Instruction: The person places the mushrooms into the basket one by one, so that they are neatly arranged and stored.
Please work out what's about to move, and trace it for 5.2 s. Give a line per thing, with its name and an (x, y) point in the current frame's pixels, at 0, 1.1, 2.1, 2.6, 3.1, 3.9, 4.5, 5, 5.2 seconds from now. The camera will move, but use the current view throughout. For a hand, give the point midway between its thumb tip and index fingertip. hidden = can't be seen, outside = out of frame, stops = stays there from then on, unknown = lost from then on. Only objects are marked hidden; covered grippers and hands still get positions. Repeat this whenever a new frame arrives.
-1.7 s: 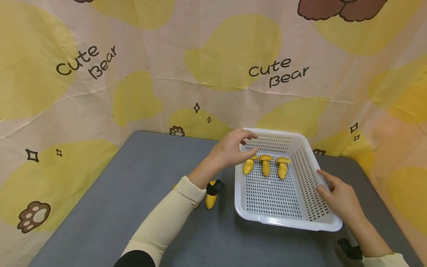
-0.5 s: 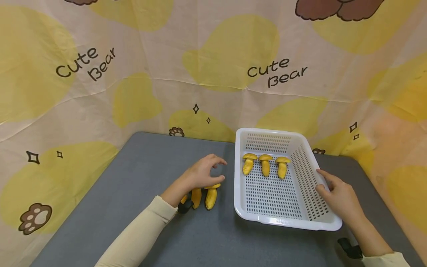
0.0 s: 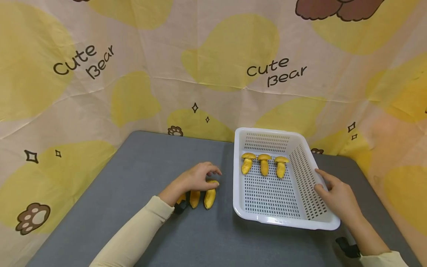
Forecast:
yellow toy mushroom: (210, 196) (211, 192) (216, 176) (226, 162) (245, 164) (255, 185) (251, 192) stops
left hand: (217, 181) (214, 183) (217, 165) (226, 152) (245, 153) (259, 176) (256, 183) stops

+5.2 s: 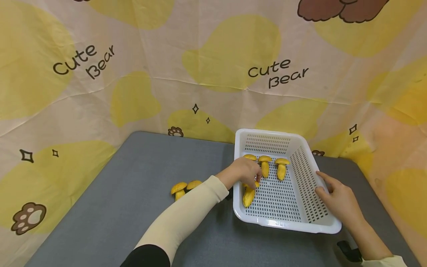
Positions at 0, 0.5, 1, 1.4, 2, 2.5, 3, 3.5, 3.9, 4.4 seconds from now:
darker yellow toy mushroom: (194, 185) (194, 185) (194, 185) (194, 185) (194, 185) (194, 185) (194, 185) (194, 185) (195, 195) (195, 195)
left hand: (253, 186) (254, 186) (262, 177) (262, 168) (240, 164) (227, 165) (213, 172) (204, 180) (200, 186) (199, 187)

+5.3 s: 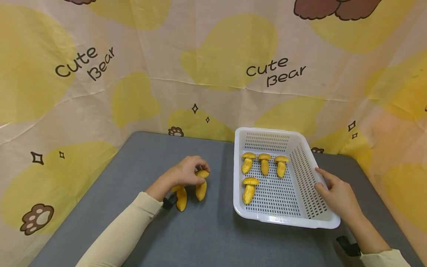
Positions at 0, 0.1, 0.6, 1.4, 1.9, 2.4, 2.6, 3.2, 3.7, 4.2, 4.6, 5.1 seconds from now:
darker yellow toy mushroom: (202, 185) (202, 183) (210, 172) (235, 164) (252, 163) (272, 165) (277, 169) (282, 175) (279, 184) (274, 189) (270, 191) (267, 191)
left hand: (204, 177) (204, 175) (211, 163) (236, 155) (253, 154) (274, 156) (278, 158) (284, 165) (282, 176) (277, 181) (274, 183) (272, 184)

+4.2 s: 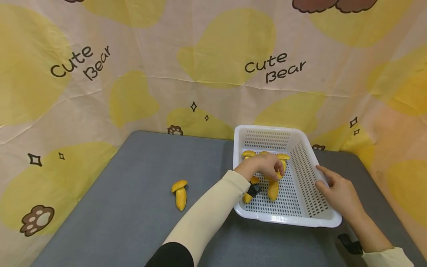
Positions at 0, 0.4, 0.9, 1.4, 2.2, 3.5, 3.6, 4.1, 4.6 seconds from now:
left hand: (278, 179) (274, 182) (272, 182) (272, 182) (285, 158) (233, 156) (230, 156) (212, 164) (192, 177)

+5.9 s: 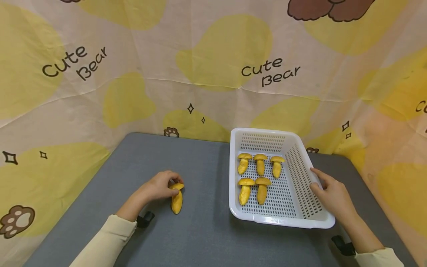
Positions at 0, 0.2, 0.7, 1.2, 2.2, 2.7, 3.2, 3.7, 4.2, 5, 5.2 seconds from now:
yellow toy mushroom: (177, 199) (176, 197) (179, 192) (192, 180) (230, 161) (253, 159) (270, 159) (281, 171) (287, 179) (283, 190) (283, 192)
left hand: (177, 189) (177, 187) (180, 183) (194, 170) (233, 151) (257, 149) (276, 148) (287, 161) (292, 171) (289, 182) (289, 184)

